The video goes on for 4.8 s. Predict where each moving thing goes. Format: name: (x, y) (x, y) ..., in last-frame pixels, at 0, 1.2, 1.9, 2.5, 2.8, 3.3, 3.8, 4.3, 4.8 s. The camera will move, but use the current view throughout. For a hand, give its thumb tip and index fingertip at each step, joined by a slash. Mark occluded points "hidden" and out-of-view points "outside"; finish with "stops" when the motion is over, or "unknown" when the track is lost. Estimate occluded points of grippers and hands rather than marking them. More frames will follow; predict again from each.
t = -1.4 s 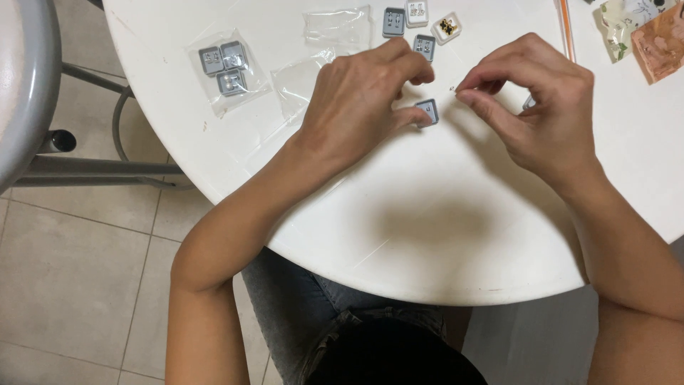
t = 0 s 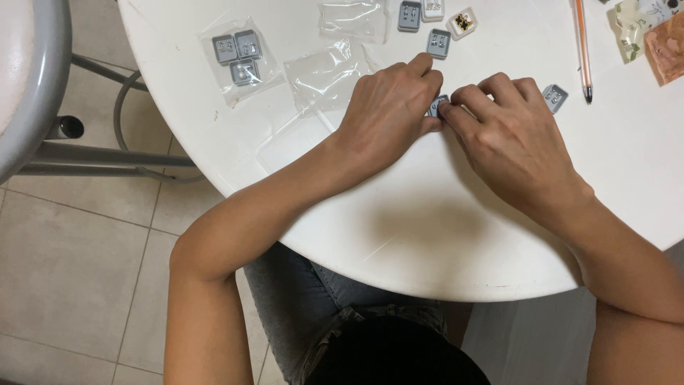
small gray earring box: (437, 106) (449, 108) (449, 108) (441, 108) (439, 107) (435, 108) (441, 94) (449, 80) (430, 69)
left hand: (440, 121)/(421, 99) (425, 59)/(418, 69) (464, 83)/(461, 87) (435, 132)/(435, 90) (440, 127)/(429, 92) (440, 128)/(429, 93) (438, 113)/(432, 81) (441, 104)/(438, 68) (422, 85)/(427, 55)
right hand: (458, 112)/(451, 108) (468, 85)/(473, 76) (469, 78)/(473, 77) (449, 101)/(449, 97) (449, 97)/(448, 96) (443, 99)/(441, 101) (462, 97)/(464, 77) (448, 101)/(449, 78) (471, 90)/(489, 41)

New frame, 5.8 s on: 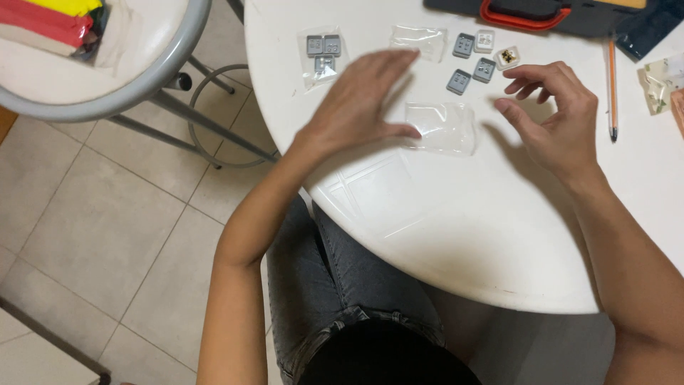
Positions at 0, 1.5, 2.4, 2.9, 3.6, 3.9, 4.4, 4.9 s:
empty clear plastic bag: (439, 127) (379, 78) (377, 84) stops
clear plastic bag of gray boxes: (324, 58) (480, 110) (445, 165) (425, 160) (434, 161) (432, 149) (433, 143) (434, 138)
small gray pearl earring box: (325, 66) (466, 125) (437, 180) (433, 177) (441, 171) (441, 162) (435, 156) (436, 147)
left hand: (422, 142)/(418, 51) (398, 106)/(404, 63) (436, 153)/(438, 135) (436, 162)/(430, 134) (440, 141)/(447, 146) (440, 138)/(435, 133) (437, 132)/(428, 127) (435, 125)/(426, 112)
right hand: (496, 98)/(507, 77) (490, 124)/(492, 81) (472, 135)/(468, 135) (465, 158)/(462, 134) (467, 161)/(482, 143) (473, 145)/(488, 132) (474, 146)/(476, 135) (496, 137)/(465, 135)

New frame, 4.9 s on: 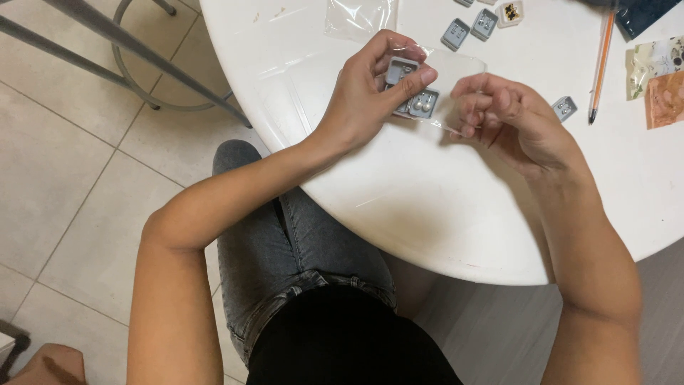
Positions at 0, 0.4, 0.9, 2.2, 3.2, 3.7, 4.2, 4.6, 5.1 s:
clear plastic bag of gray boxes: (427, 90) (430, 92) (430, 93) outside stops
small gray pearl earring box: (423, 103) (434, 101) (433, 103) (452, 78) (434, 88) (452, 81) stops
pearl earring: hidden hidden hidden (455, 80) (482, 79) (496, 79) (505, 76) (507, 72) (509, 66)
left hand: (431, 74)/(421, 57) (420, 100)/(430, 65) (426, 93)/(426, 65) (452, 99)/(454, 61) (434, 102)/(436, 67) (472, 81)/(486, 48) (481, 59)/(502, 63) (483, 64)/(496, 64) (511, 47)/(502, 55)
right hand: (500, 98)/(456, 93) (500, 107)/(461, 74) (444, 103)/(448, 92) (462, 73)/(485, 55) (447, 84)/(449, 77) (506, 80)/(493, 74) (553, 54)/(493, 94) (507, 70)/(494, 101) (510, 68)/(514, 63)

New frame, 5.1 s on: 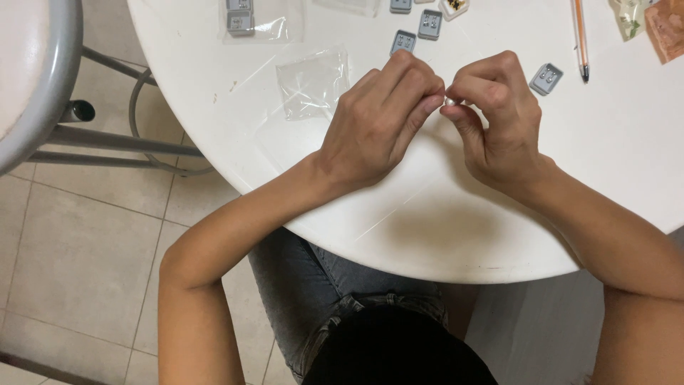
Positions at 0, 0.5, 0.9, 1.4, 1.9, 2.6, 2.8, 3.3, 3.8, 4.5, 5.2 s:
pearl earring: (448, 102) (464, 76) (476, 57) (490, 35) (479, 65) (469, 75) (468, 75) (466, 86) (467, 81) (467, 83) hidden
left hand: (435, 93)/(434, 97) (470, 88)/(464, 73) (470, 62)/(463, 71) (442, 34)/(457, 39) (446, 44)/(459, 36) (452, 57)/(466, 41) (451, 56)/(466, 41) (452, 56)/(464, 43) (455, 66)/(469, 46) (455, 69)/(467, 48) (481, 113)/(486, 94)
right hand: (453, 97)/(456, 92) (473, 55)/(469, 110) (479, 60)/(468, 67) (488, 37)/(484, 25) (466, 77)/(488, 58) (459, 87)/(482, 76) (457, 88)/(481, 75) (451, 94)/(479, 84) (452, 92)/(481, 83) (451, 96)/(480, 85) (477, 72)/(485, 90)

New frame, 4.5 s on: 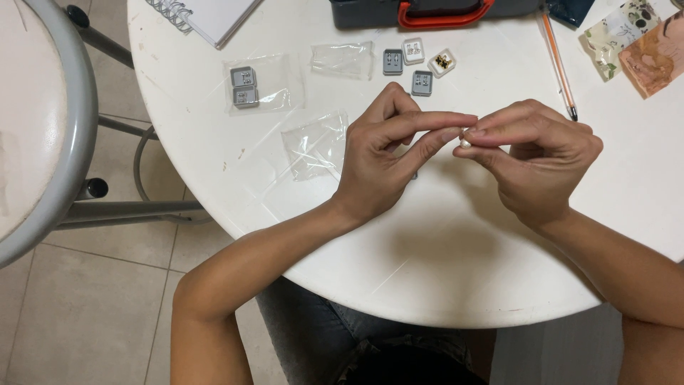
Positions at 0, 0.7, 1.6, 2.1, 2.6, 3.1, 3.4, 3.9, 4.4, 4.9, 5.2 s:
small gray pearl earring box: (411, 170) (411, 170) (411, 170) (411, 170) (411, 170) (411, 170) (411, 170) (411, 170) (411, 170) (413, 149) (407, 153)
pearl earring: (465, 142) hidden (469, 114) (463, 145) (464, 146) (466, 146) (469, 149) (468, 151) (439, 139) hidden hidden
left hand: (453, 132)/(462, 115) (482, 167)/(485, 151) (451, 116)/(453, 107) (458, 130)/(461, 127) (457, 129)/(461, 122) (458, 132)/(464, 120) (456, 139)/(466, 125) (455, 142)/(464, 126) (407, 197)/(398, 149) (418, 165)/(405, 136) (424, 167)/(404, 141)
right hand: (451, 151)/(477, 141) (473, 128)/(483, 146) (469, 119)/(477, 112) (450, 150)/(472, 146) (447, 153)/(478, 146) (446, 152)/(481, 146) (450, 156)/(482, 151) (449, 159)/(483, 151) (430, 150)/(440, 136) (419, 151)/(420, 142) (426, 152)/(429, 145)

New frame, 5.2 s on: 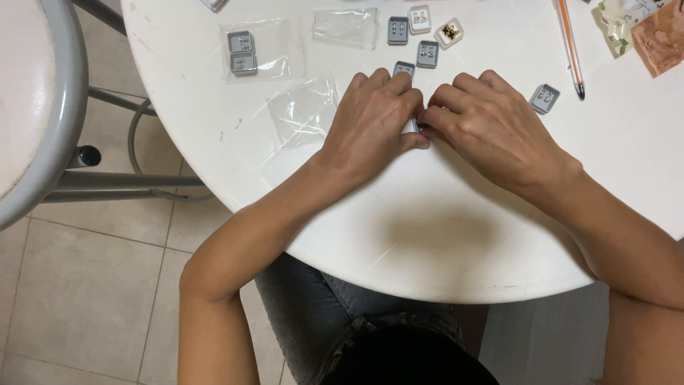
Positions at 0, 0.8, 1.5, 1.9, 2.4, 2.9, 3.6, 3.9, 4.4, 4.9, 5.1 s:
small gray pearl earring box: (411, 125) (427, 130) stops
pearl earring: hidden (467, 109) (464, 107) (463, 106) (470, 92) (478, 78) (470, 97) (458, 106) (457, 102) (461, 103) (466, 102)
left hand: (427, 141)/(408, 114) (453, 105)/(456, 93) (457, 113)/(456, 102) (459, 107)/(459, 99) (441, 103)/(443, 128) (433, 73)/(447, 68) (443, 77)/(454, 84) (446, 80)/(458, 87) (449, 83)/(457, 87) (450, 88)/(457, 86) (454, 93)/(462, 82)
right hand: (431, 125)/(433, 118) (472, 109)/(457, 113) (472, 92)/(459, 138) (461, 107)/(458, 94) (431, 131)/(447, 114) (474, 86)/(471, 72) (460, 105)/(478, 90) (447, 108)/(470, 101) (447, 105)/(471, 97) (447, 107)/(476, 99) (452, 110)/(479, 99)

